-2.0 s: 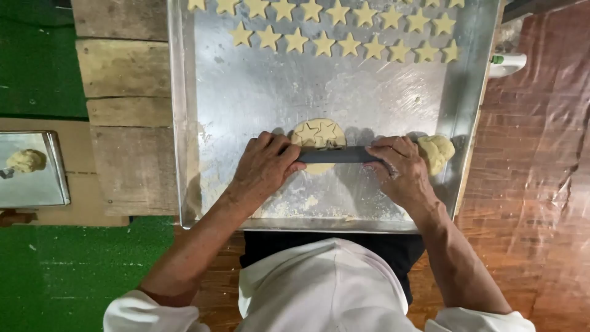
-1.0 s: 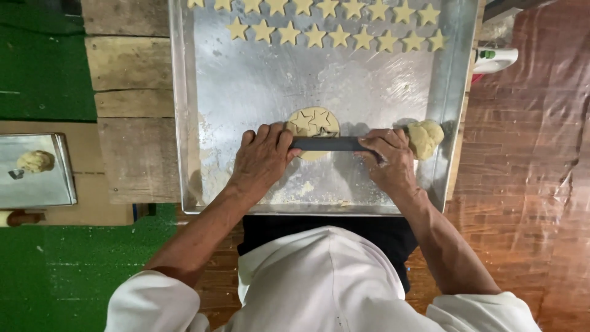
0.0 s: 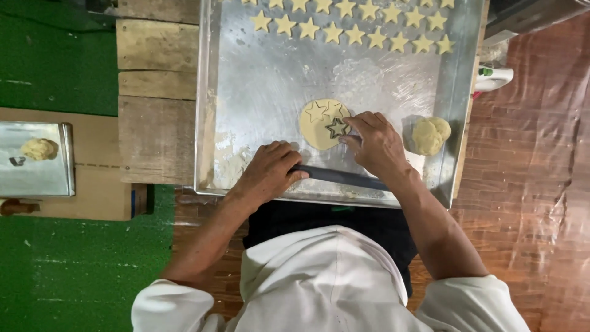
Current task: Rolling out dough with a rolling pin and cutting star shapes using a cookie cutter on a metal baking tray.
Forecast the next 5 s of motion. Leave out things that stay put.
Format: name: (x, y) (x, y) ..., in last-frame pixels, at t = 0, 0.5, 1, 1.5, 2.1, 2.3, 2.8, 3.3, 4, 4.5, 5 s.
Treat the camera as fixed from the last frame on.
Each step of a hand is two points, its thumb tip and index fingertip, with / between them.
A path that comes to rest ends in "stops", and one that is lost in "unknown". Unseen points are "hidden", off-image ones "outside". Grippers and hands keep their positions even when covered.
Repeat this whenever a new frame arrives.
dark gray rolling pin: (334, 176) (336, 175) (326, 172) (326, 172) (326, 172) (326, 172) (326, 172) (326, 172) (322, 168) (328, 141) (326, 131)
metal star cookie cutter: (337, 128) (342, 125) (318, 135) stops
left hand: (308, 176)/(299, 164) (309, 173)/(299, 164) (303, 149)/(299, 138) (307, 144)/(306, 133) (305, 143)/(304, 140) (306, 142)/(304, 141) (308, 142)/(306, 142) (309, 144)/(307, 143) (285, 173)/(281, 162) (305, 136)/(294, 127) (299, 110)/(291, 114)
right hand: (345, 137)/(345, 121) (342, 131)/(346, 119) (325, 139)/(326, 127) (317, 138)/(322, 128) (332, 130)/(328, 127) (341, 129)/(337, 125) (337, 131)/(331, 127) (334, 129)/(329, 129) (353, 179)/(355, 167) (349, 148)/(353, 139) (348, 137)/(349, 133)

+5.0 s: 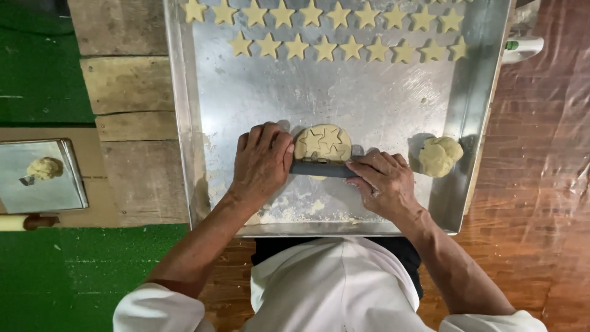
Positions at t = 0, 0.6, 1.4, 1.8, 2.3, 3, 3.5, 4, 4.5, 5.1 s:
dark gray rolling pin: (323, 169) (321, 156) (323, 175) (320, 154) (327, 177) (338, 209) stops
left hand: (292, 145)/(285, 145) (290, 128)/(287, 127) (294, 159)/(294, 131) (294, 117)/(291, 82) (302, 168)/(292, 134) (290, 123)/(297, 111) (294, 130)/(298, 119) (297, 131)/(300, 120) (298, 135)/(302, 125) (299, 141)/(298, 137)
right hand: (347, 174)/(348, 166) (356, 153)/(355, 152) (350, 178)/(344, 146) (348, 138)/(345, 107) (355, 171)/(345, 150) (349, 140)/(346, 128) (359, 155)/(355, 141) (341, 187)/(348, 169) (339, 181)/(342, 170) (328, 164)/(320, 169)

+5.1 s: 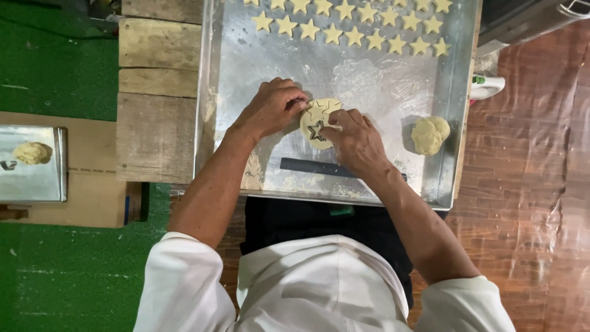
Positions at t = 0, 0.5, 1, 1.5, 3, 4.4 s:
metal star cookie cutter: (318, 131) (328, 115) hidden hidden (395, 96) (395, 96)
left hand: (308, 104)/(306, 103) (308, 102)/(306, 103) (308, 101)/(313, 100) (307, 102)/(314, 103) (322, 96)/(322, 101) (297, 125)/(294, 127)
right hand: (333, 130)/(324, 135) (343, 113)/(331, 121) (369, 109)/(360, 105) (352, 101)/(347, 94) (330, 108)/(331, 106) (341, 105)/(336, 103)

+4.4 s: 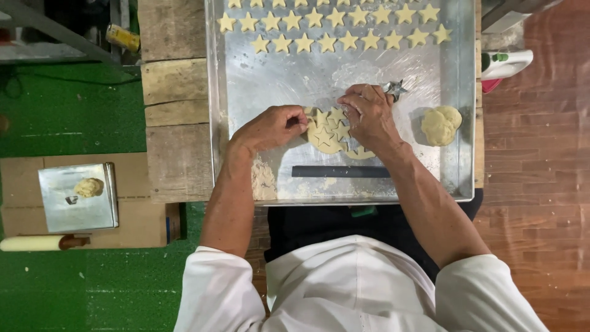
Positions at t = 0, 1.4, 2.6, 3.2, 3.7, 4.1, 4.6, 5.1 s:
dough star: (321, 118) (321, 118) (323, 104) (263, 73) (237, 55) (235, 49) (236, 45) (236, 44)
left hand: (304, 131)/(301, 133) (305, 131)/(306, 131) (321, 110)/(324, 97) (258, 78)/(267, 73) (233, 63)/(225, 57) (231, 56)/(226, 51) (232, 51)/(226, 50) (231, 46)/(226, 47)
right hand: (346, 106)/(341, 105) (327, 117)/(322, 114) (332, 101)/(332, 96) (347, 94)/(346, 92) (350, 99)/(349, 97) (348, 103)/(344, 102) (345, 108)/(341, 106) (344, 108)/(340, 106)

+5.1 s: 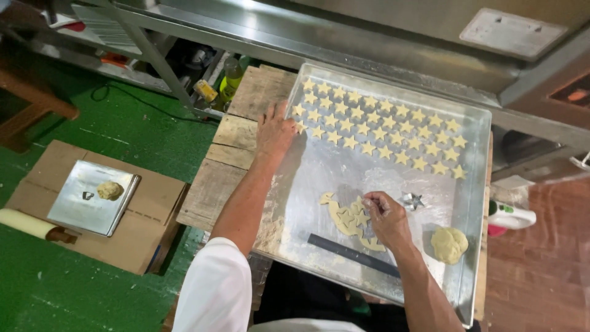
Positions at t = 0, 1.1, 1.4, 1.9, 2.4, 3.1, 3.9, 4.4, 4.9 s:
dough star: (358, 204) (358, 204) (358, 204) (357, 204) (357, 203) (354, 202) (316, 167) (302, 162) (298, 159)
left hand: (296, 127)/(291, 127) (336, 212)/(335, 208) (345, 206)/(341, 207) (342, 205)/(339, 205) (342, 203)/(339, 205) (350, 212)/(348, 204) (311, 174)/(313, 164) (291, 167)/(292, 164) (288, 162)/(287, 164)

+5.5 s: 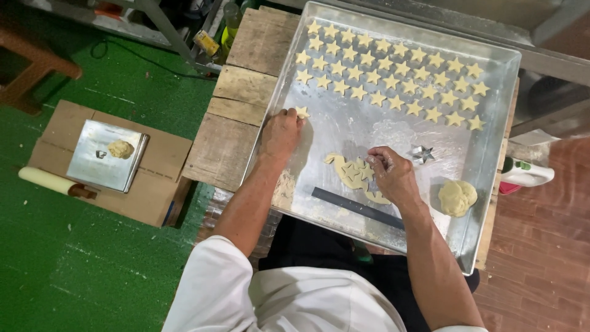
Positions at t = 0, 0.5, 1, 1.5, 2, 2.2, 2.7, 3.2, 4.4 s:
dough star: (301, 113) (300, 109) (299, 108) (298, 108) (300, 106) (303, 103) (307, 95) stops
left hand: (300, 121)/(294, 119) (295, 117)/(292, 117) (297, 116)/(291, 116) (298, 117)/(292, 116) (299, 115)/(294, 115) (299, 111)/(294, 111) (299, 101)/(298, 97) (311, 104)/(301, 100) (311, 105)/(300, 100)
right hand: (371, 158)/(368, 155) (367, 160)/(365, 156) (365, 164)/(363, 159) stops

